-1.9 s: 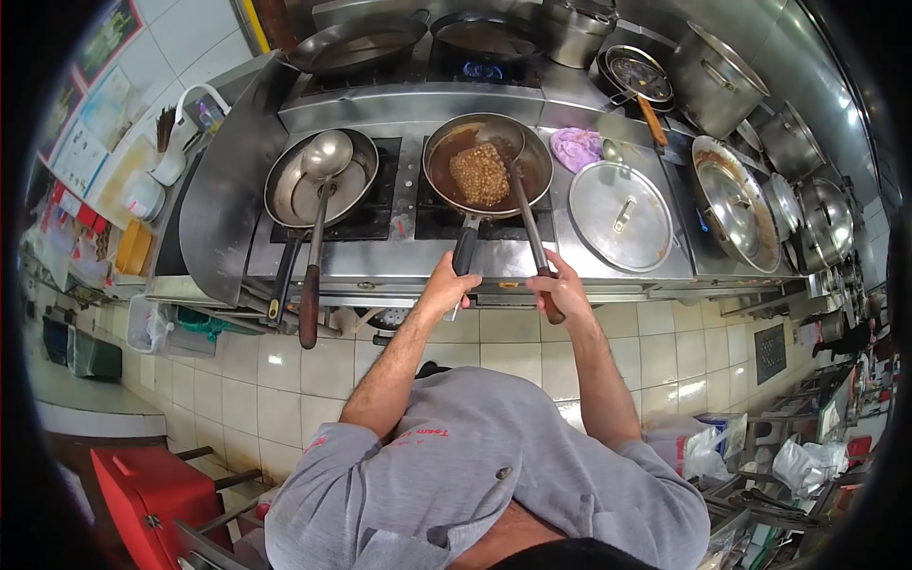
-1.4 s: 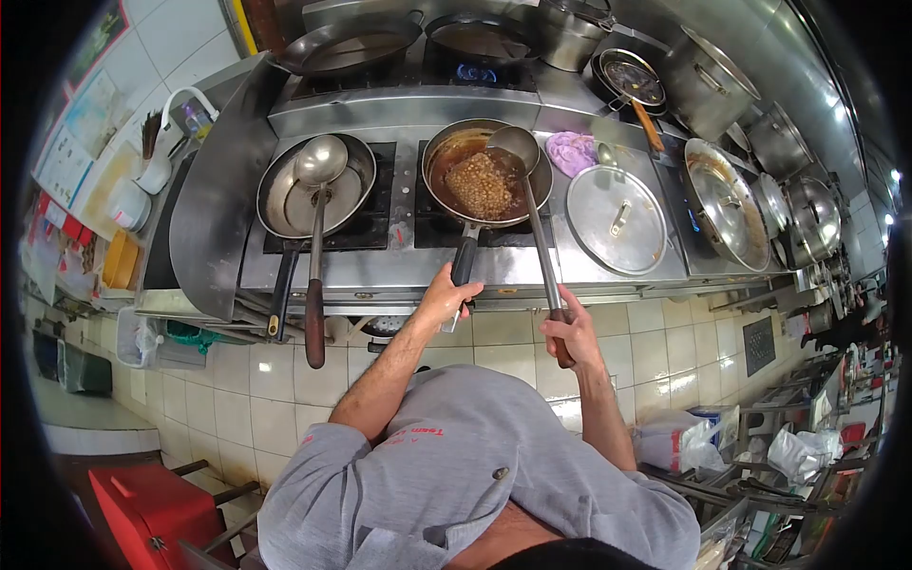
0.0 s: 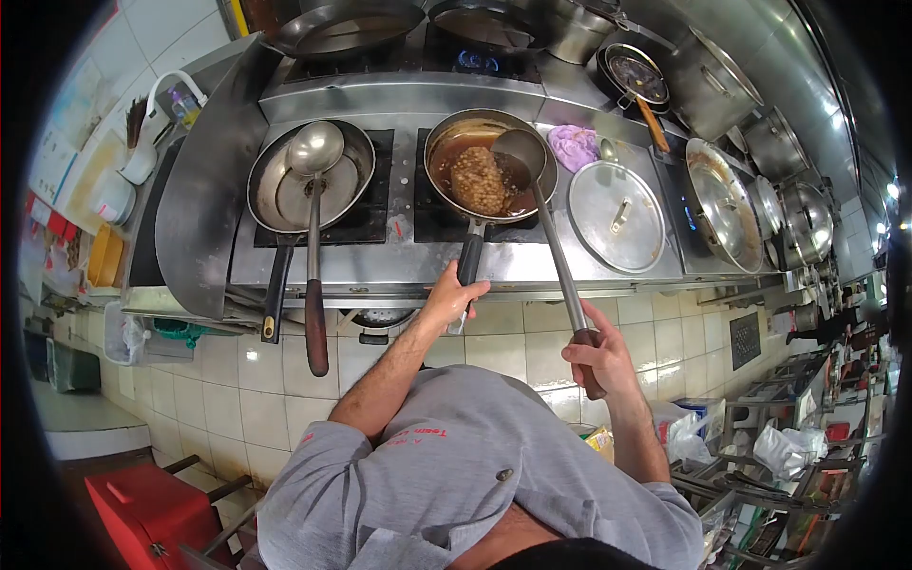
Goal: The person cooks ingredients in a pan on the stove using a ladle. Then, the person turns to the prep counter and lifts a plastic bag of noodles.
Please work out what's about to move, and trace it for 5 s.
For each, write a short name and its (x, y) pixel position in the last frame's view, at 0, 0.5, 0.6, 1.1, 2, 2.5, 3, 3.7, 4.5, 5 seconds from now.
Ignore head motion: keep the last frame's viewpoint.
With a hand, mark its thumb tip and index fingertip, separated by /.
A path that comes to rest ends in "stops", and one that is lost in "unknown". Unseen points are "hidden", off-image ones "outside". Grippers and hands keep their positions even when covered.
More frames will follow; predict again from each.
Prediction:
long steel ladle with wooden handle: (550, 239) (557, 235) (561, 237) (546, 240) (550, 223) (549, 228) (552, 226) (541, 232) (556, 215) (528, 222)
right hand: (566, 350)/(576, 301) (561, 339)/(577, 293) (565, 328)/(580, 285) (546, 324)/(559, 286) (555, 312)/(571, 272) (549, 305)/(561, 272) (561, 332)/(574, 285) (555, 337)/(568, 290) (562, 321)/(577, 276) (545, 308)/(554, 267)

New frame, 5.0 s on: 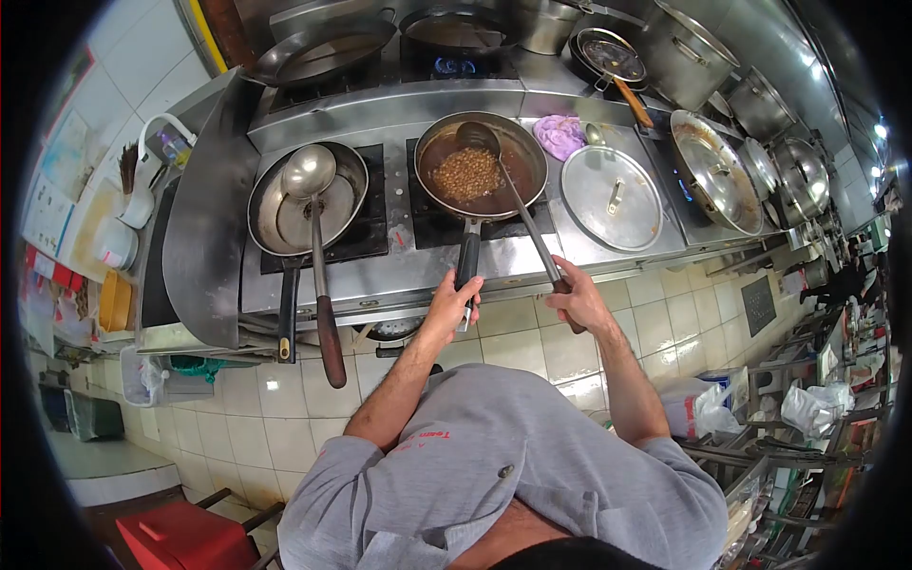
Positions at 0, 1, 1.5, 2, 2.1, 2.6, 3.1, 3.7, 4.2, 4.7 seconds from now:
long steel ladle with wooden handle: (523, 214) (529, 201) (528, 229) (554, 220) (552, 218) (545, 211) (539, 225) (531, 225) (545, 211) (541, 215)
left hand: (480, 274)/(474, 279) (453, 289)/(450, 275) (497, 295)/(484, 261) (491, 290)/(462, 262) (491, 295)/(462, 265) (487, 303)/(454, 262) stops
right hand: (551, 296)/(555, 255) (538, 291)/(552, 254) (551, 345)/(560, 299) (566, 310)/(576, 264) (562, 307)/(571, 260) (559, 287)/(568, 244) (543, 304)/(556, 266) (536, 324)/(549, 274) (556, 295)/(567, 252) (543, 295)/(554, 260)

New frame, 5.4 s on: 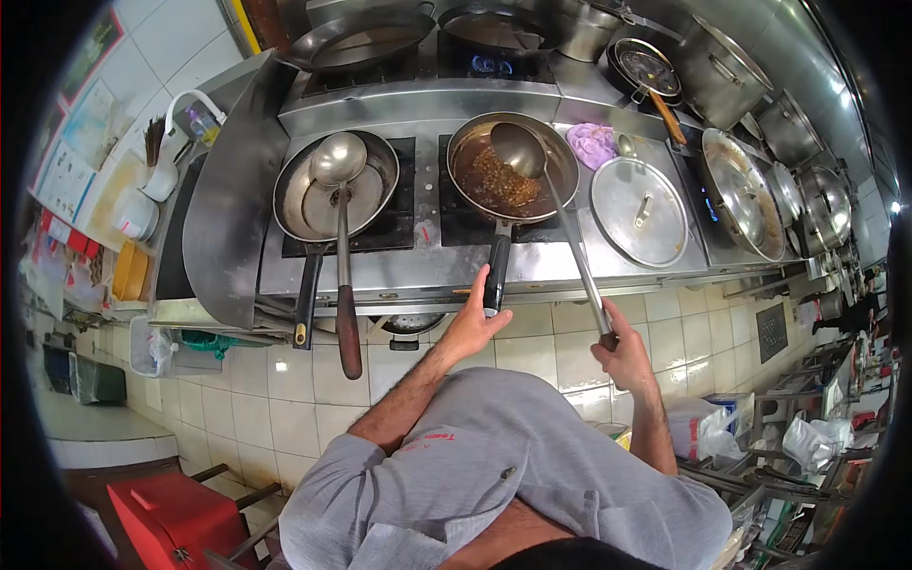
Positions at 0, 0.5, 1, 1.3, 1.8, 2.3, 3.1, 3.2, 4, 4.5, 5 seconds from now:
long steel ladle with wooden handle: (564, 228) (564, 222) (567, 218) (559, 223) (555, 224) (577, 215) (570, 207) (576, 207) (568, 212) (555, 216) (570, 221)
right hand: (596, 345)/(603, 297) (570, 298)/(582, 261) (582, 316)/(593, 270) (589, 334)/(595, 287) (588, 339)/(591, 290) (593, 312)/(601, 270) (580, 302)/(591, 257) (582, 296)/(593, 254) (583, 307)/(593, 266) (566, 294)/(575, 256) (577, 316)/(588, 276)

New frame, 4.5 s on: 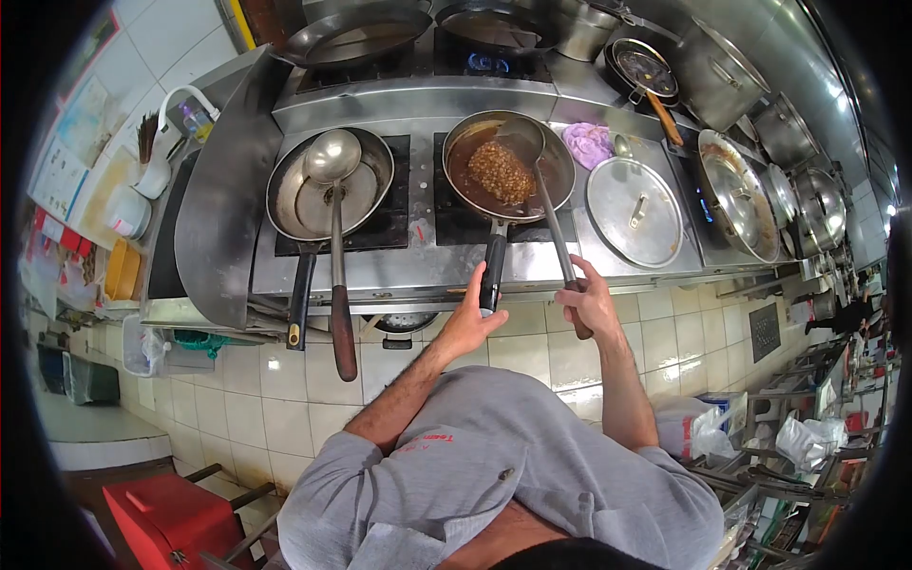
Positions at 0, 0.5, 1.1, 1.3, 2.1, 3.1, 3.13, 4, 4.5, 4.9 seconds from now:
long steel ladle with wooden handle: (551, 217) (566, 221) (565, 213) (554, 210) (542, 234) stops
left hand: (506, 314)/(479, 260) (506, 313)/(480, 259) (505, 313)/(480, 262) (504, 310)/(480, 263) (512, 295)/(489, 252) (491, 266)/(481, 263) (481, 261)/(475, 264) (442, 235)/(422, 235) stops
right hand: (562, 295)/(571, 257) (573, 317)/(584, 277) (579, 307)/(587, 264) (578, 298)/(576, 257) (582, 370)/(584, 369) (556, 392)/(562, 382) (554, 395)/(560, 385) (580, 381)/(584, 372) (583, 389)/(586, 383) (585, 384)/(588, 379)

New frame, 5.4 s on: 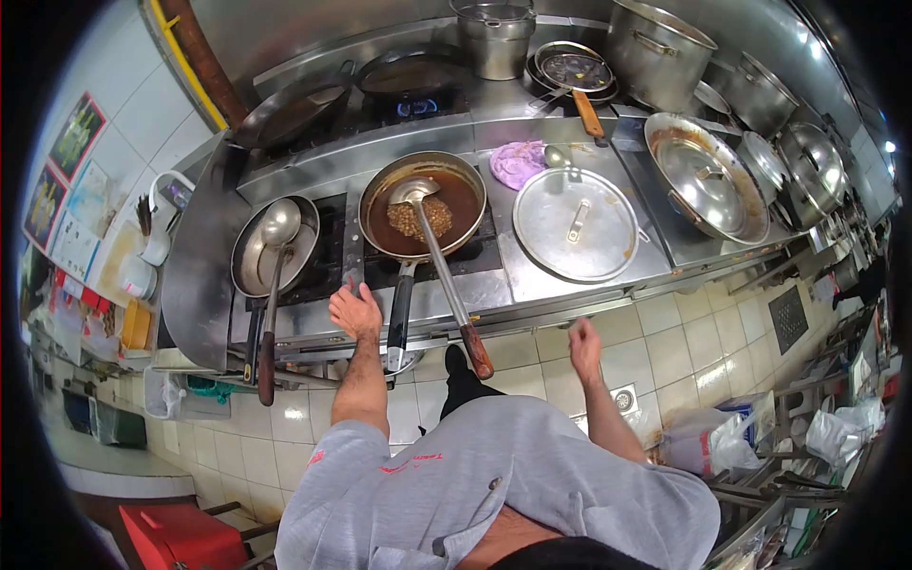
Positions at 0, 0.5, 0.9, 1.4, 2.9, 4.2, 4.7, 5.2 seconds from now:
long steel ladle with wooden handle: (442, 265) (442, 265) (442, 265) (442, 265) (466, 250) (467, 239) (452, 256) (475, 242)
flat round aluminium lid: (576, 224) (577, 223) (578, 236) (580, 270) (570, 245) stops
right hand: (570, 328)/(576, 315) (573, 225)/(585, 209) (580, 225)/(587, 209) (579, 259)/(581, 242) (478, 313)/(492, 283) (479, 310)/(489, 275) (469, 324)/(473, 297) (483, 309)/(494, 276)

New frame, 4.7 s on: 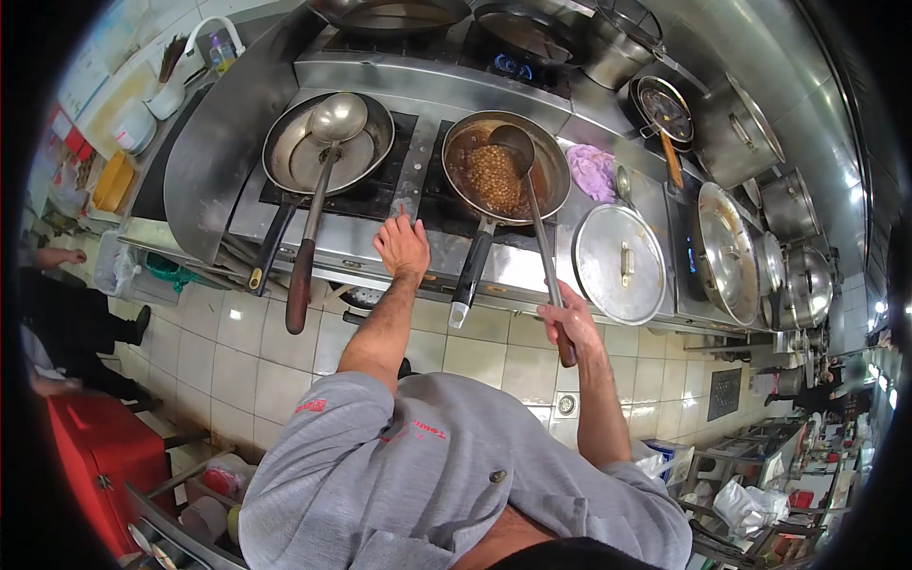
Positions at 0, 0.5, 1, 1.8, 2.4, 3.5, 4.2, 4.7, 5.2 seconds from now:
long steel ladle with wooden handle: (540, 234) (554, 228) (544, 215) (539, 237) (541, 232) (534, 246) (535, 248) (552, 242) (545, 222)
right hand: (542, 305)/(545, 279) (545, 293)/(561, 265) (541, 270)/(540, 252) (527, 319)/(540, 288) (527, 285)/(532, 269) (533, 326)/(548, 295) (537, 317)/(549, 285) (546, 297)/(564, 272) (545, 277)/(543, 258)

